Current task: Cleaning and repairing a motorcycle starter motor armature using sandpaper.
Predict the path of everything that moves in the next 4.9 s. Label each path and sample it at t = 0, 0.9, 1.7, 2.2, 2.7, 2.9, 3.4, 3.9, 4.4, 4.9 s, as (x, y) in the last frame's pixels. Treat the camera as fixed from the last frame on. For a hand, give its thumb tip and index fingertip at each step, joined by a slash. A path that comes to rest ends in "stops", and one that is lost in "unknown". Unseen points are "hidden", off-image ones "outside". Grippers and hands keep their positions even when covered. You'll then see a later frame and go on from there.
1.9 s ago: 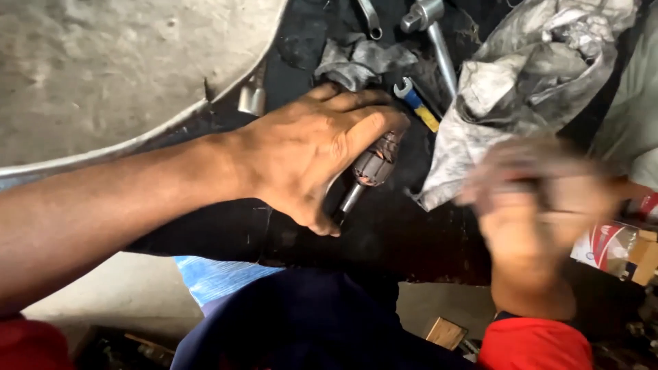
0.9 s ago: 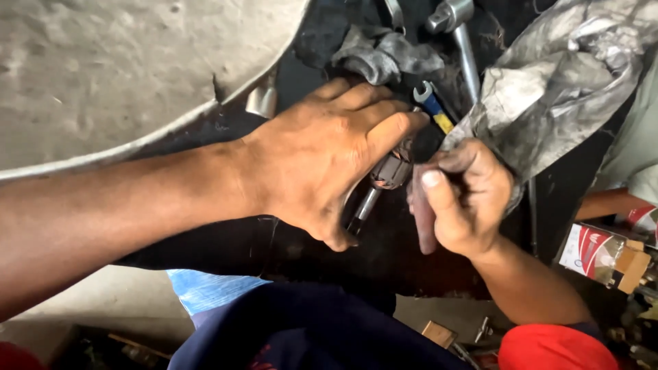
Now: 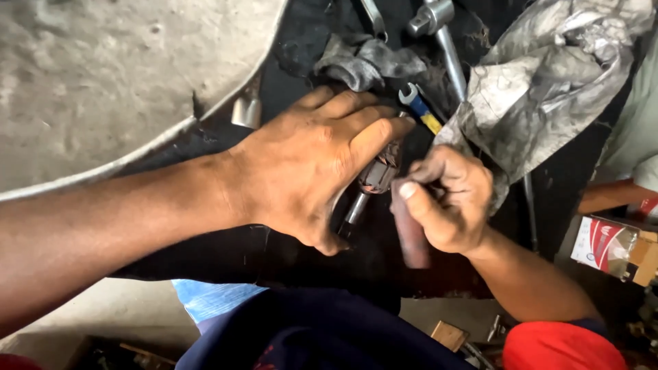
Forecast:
reddish sandpaper strip: (410, 225) (421, 222) (416, 231) (420, 226) (421, 224) (421, 223) (420, 225) (424, 220) (422, 231) (425, 232)
right hand: (416, 178)/(426, 185) (415, 184)/(424, 197) (415, 181)/(424, 186) (415, 189)/(425, 201) (410, 185)/(419, 191) (412, 186)/(427, 196) (414, 180)/(419, 187) (413, 182)/(422, 185) (416, 178)/(426, 186) (415, 187)/(424, 192)

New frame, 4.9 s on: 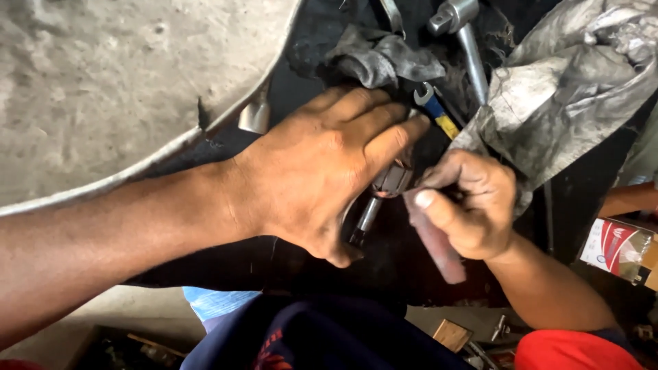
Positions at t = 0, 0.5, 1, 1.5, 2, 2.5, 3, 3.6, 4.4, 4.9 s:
reddish sandpaper strip: (435, 238) (432, 231) (433, 237) (431, 232) (431, 225) (434, 232) (430, 223) (429, 232) (435, 222) (433, 218)
right hand: (425, 190)/(434, 196) (430, 186)/(434, 194) (428, 183)/(434, 190) (427, 186)/(437, 188) (430, 183)/(436, 189) (432, 179)/(437, 182) (434, 181)/(434, 190) (430, 179)/(437, 182) (430, 185)/(431, 192) (428, 186)/(427, 196)

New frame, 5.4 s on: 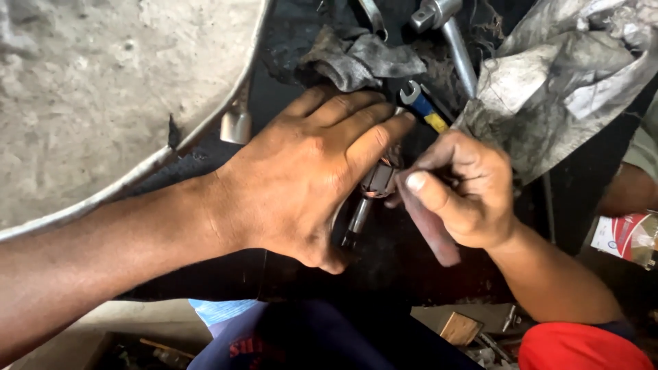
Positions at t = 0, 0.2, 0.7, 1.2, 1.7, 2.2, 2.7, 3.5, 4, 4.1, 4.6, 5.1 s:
starter motor armature: (379, 179) (380, 179) (375, 179) (376, 179) (375, 177) (380, 175) (369, 176) stops
reddish sandpaper strip: (428, 221) (428, 214) (420, 218) (419, 230) (411, 241) (428, 214) (414, 216) (411, 221) (413, 222) (409, 234) (409, 218) (421, 235)
left hand: (337, 252)/(403, 117) (335, 256)/(402, 116) (313, 260)/(402, 121) (320, 256)/(402, 118) (320, 257)/(399, 116) (361, 232)/(396, 106) (351, 207)/(393, 121) (351, 203)/(381, 130) (353, 204)/(384, 123) (352, 203)/(381, 124) (352, 202)/(380, 126) (353, 202)/(376, 128)
right hand: (416, 178)/(426, 181) (417, 178)/(425, 182) (415, 179)/(427, 188) (410, 190)/(421, 190) (402, 187)/(415, 188) (430, 176)/(429, 179) (410, 172)/(414, 179) (406, 187)/(415, 191) (400, 188)/(412, 191) (402, 181)/(412, 187) (403, 191)/(412, 191) (407, 191)/(413, 196)

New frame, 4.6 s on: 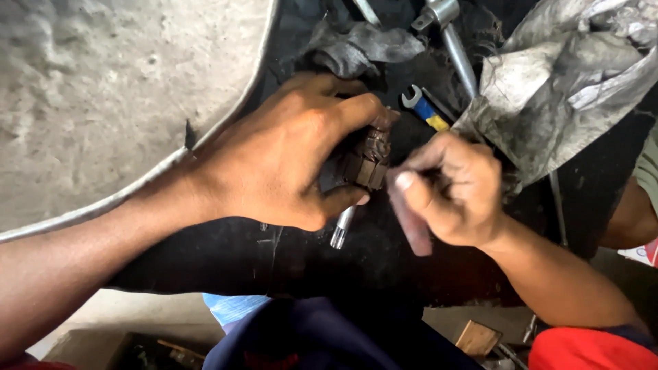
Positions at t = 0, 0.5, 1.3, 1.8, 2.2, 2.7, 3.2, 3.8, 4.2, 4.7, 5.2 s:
reddish sandpaper strip: (409, 214) (421, 229) (410, 223) (411, 210) (409, 225) (412, 215) (418, 226) (418, 226) (419, 225) (410, 219) (417, 225)
right hand: (402, 187)/(412, 189) (406, 188)/(413, 193) (408, 176)/(412, 182) (406, 179)/(412, 187) (396, 189)/(406, 189) (411, 171)/(416, 176) (404, 179)/(413, 183) (406, 179)/(416, 183) (406, 182)/(412, 185) (410, 177)/(418, 183) (407, 177)/(416, 183)

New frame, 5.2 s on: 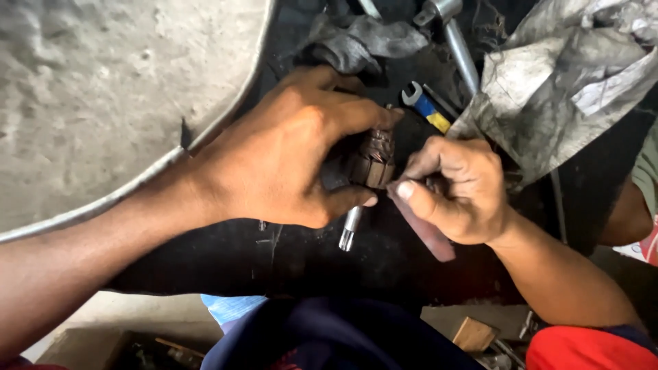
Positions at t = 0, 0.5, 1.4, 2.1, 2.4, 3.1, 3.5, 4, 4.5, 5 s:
starter motor armature: (371, 171) (373, 175) (373, 174) (363, 171) (360, 169) (373, 187) stops
reddish sandpaper strip: (422, 223) (423, 225) (421, 231) (428, 230) (424, 210) (428, 230) (431, 235) (430, 237) (433, 223) (430, 227)
left hand: (361, 199)/(388, 121) (363, 200)/(396, 88) (358, 201)/(397, 81) (347, 205)/(394, 125) (353, 200)/(387, 105) (376, 222)/(390, 137) (377, 214)/(390, 131) (375, 216)/(386, 135) (375, 223)/(392, 135) (374, 222)/(388, 134)
right hand: (411, 174)/(421, 179) (408, 181)/(419, 185) (407, 189)/(416, 193) (406, 203)/(415, 202) (422, 170)/(429, 173) (413, 190)/(425, 192) (410, 191)/(422, 195) (409, 204)/(419, 205) (422, 179)/(428, 185) (419, 178)/(425, 182)

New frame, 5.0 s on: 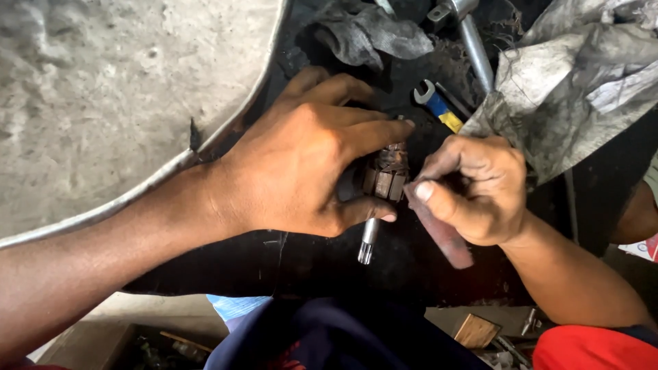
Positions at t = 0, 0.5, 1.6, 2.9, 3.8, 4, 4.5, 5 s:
starter motor armature: (385, 183) (386, 182) (387, 182) (387, 184) (391, 184) (394, 188) (391, 194) (388, 185)
reddish sandpaper strip: (439, 227) (440, 234) (442, 232) (441, 227) (458, 216) (458, 214) (446, 214) (437, 232)
right hand: (430, 177)/(435, 181) (428, 182)/(432, 188) (425, 188)/(431, 191) (425, 187)/(427, 192) (443, 173)/(447, 180) (446, 164)/(448, 168) (431, 176)/(434, 178) (421, 184)/(428, 185)

